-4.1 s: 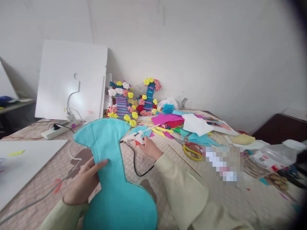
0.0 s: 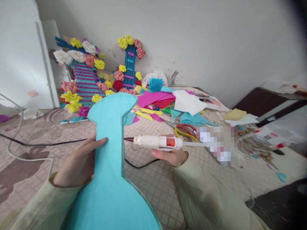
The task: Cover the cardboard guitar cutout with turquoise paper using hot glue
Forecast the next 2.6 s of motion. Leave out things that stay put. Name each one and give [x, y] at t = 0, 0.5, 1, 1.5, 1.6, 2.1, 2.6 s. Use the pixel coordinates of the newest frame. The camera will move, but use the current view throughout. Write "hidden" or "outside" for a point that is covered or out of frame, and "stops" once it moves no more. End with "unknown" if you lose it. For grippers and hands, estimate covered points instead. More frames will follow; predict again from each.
white hot glue gun: [156, 142] [156, 141] [158, 139] [161, 138] [161, 141] [158, 145] [158, 147]

